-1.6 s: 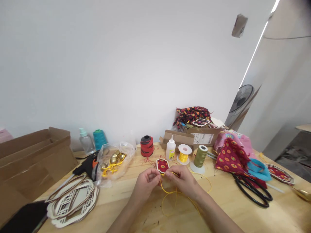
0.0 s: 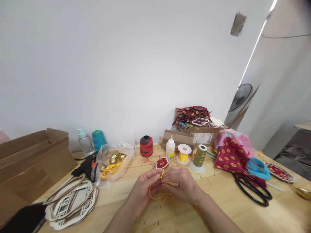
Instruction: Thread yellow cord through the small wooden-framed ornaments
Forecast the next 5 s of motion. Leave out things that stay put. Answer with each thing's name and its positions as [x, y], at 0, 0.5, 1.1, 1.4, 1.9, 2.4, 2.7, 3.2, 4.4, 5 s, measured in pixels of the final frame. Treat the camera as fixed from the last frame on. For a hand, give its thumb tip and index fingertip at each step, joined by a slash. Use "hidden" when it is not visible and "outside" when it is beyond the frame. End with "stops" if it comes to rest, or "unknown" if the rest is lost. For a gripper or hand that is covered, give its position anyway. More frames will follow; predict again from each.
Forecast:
yellow cord: [166, 194] [167, 193] [170, 193] [173, 192] [173, 192] [174, 192] [175, 191] [177, 191] [174, 194] [177, 195]
left hand: [160, 176]/[162, 171] [161, 177]/[160, 169] [166, 179]/[161, 167] [161, 174]/[159, 168] [164, 175]/[167, 178] [165, 176]/[168, 179] [164, 174]/[165, 176] [167, 176]/[169, 176] [164, 174]/[166, 176] [163, 175]/[166, 176]
right hand: [165, 184]/[159, 186] [166, 175]/[166, 183] [163, 174]/[161, 177] [165, 169]/[165, 175] [165, 169]/[166, 175] [165, 167]/[166, 175] [166, 166]/[168, 175] [166, 167]/[167, 174] [167, 169]/[168, 177] [167, 171]/[170, 177]

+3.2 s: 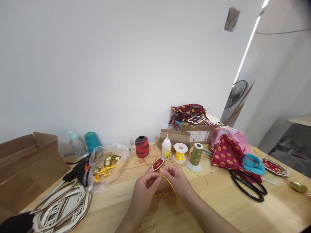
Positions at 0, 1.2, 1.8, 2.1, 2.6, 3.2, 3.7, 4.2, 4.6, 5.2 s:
yellow cord: [172, 192] [170, 196] [172, 196] [171, 195] [172, 195] [171, 201] [166, 204] [164, 210] [163, 207] [165, 205]
left hand: [162, 178]/[164, 177] [159, 175]/[161, 177] [158, 177]/[161, 178] [157, 174]/[159, 178] [159, 175]/[160, 178] [157, 177]/[157, 175] [158, 182]/[159, 180] [160, 178]/[161, 177] [160, 177]/[161, 181] [156, 175]/[157, 179]

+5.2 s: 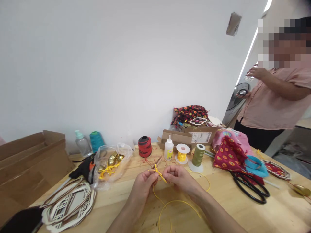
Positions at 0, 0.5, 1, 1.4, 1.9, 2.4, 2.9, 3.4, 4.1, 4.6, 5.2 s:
yellow cord: [168, 203] [168, 202] [169, 201] [177, 196] [175, 192] [171, 190] [170, 193] [171, 192] [170, 194] [173, 194] [178, 195]
left hand: [159, 173]/[160, 177] [162, 175]/[162, 179] [161, 175]/[160, 177] [159, 173]/[157, 174] [159, 169]/[158, 172] [160, 172]/[161, 173] [163, 171]/[163, 175] [164, 175]/[166, 172] [164, 172]/[166, 176] [164, 171]/[166, 178] [161, 170]/[164, 173]
right hand: [163, 173]/[165, 177] [165, 170]/[167, 174] [168, 168]/[167, 169] [168, 167]/[168, 168] [162, 173]/[163, 178] [162, 173]/[161, 178] [165, 171]/[167, 177] [166, 168]/[171, 175] [165, 169]/[169, 175] [164, 166]/[165, 174] [170, 163]/[166, 168]

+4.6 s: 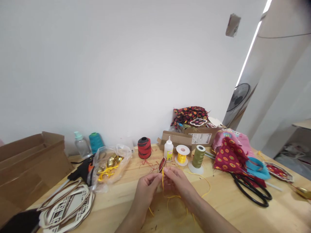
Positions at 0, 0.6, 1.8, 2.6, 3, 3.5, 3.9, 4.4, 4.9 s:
small wooden-framed red ornament: [162, 164] [162, 165] [164, 166] [163, 166] [162, 166] [163, 166] [162, 167] [154, 173] [158, 174]
yellow cord: [173, 197] [178, 198] [173, 206] [172, 206] [171, 205] [170, 205] [170, 205] [164, 194] [173, 200]
left hand: [163, 174]/[166, 180] [161, 172]/[164, 175] [161, 174]/[162, 184] [160, 175]/[160, 173] [160, 176]/[161, 172] [160, 177]/[160, 171] [165, 180]/[164, 174] [162, 180]/[161, 175] [158, 176]/[156, 171]
right hand: [163, 168]/[164, 176] [169, 165]/[166, 170] [163, 178]/[158, 175] [162, 175]/[160, 178] [162, 175]/[158, 181] [165, 178]/[160, 179] [167, 180]/[165, 180] [171, 179]/[171, 181] unknown

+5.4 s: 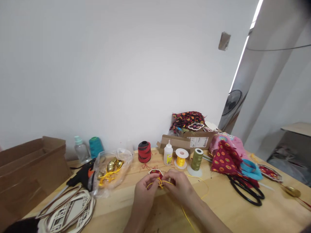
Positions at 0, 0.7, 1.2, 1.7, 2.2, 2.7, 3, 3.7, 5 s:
yellow cord: [182, 208] [180, 206] [180, 207] [185, 208] [185, 203] [187, 201] stops
left hand: [159, 179]/[160, 175] [163, 181]/[163, 180] [162, 182]/[164, 179] [163, 181]/[164, 180] [165, 182]/[164, 182] [165, 178]/[165, 179] [161, 175]/[165, 181] [165, 179]/[165, 179] [168, 183]/[168, 184]
right hand: [162, 182]/[162, 184] [163, 179]/[161, 183] [164, 180]/[161, 183] [166, 177]/[164, 184] [175, 164]/[172, 170] [178, 161]/[175, 168] [178, 161]/[176, 168] [180, 161]/[176, 168] [181, 160]/[182, 169]

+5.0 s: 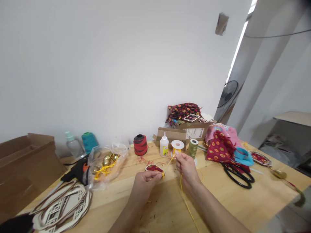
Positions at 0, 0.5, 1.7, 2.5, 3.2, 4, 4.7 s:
small wooden-framed red ornament: [155, 170] [155, 170] [158, 163] [152, 163] [153, 160] [153, 163] [148, 164]
yellow cord: [182, 188] [186, 188] [172, 183] [170, 194] [169, 186] [158, 168] [160, 182]
left hand: [163, 174]/[163, 175] [160, 176]/[161, 181] [164, 175]/[167, 180] [156, 170]/[157, 177] [155, 170]/[159, 173] [150, 168]/[152, 178] [144, 169]/[146, 177]
right hand: [176, 151]/[176, 159] [172, 151]/[174, 162] [163, 165]/[167, 175] [156, 179]/[159, 189] [156, 170]/[155, 177] [163, 162]/[159, 168] [157, 168]/[153, 164]

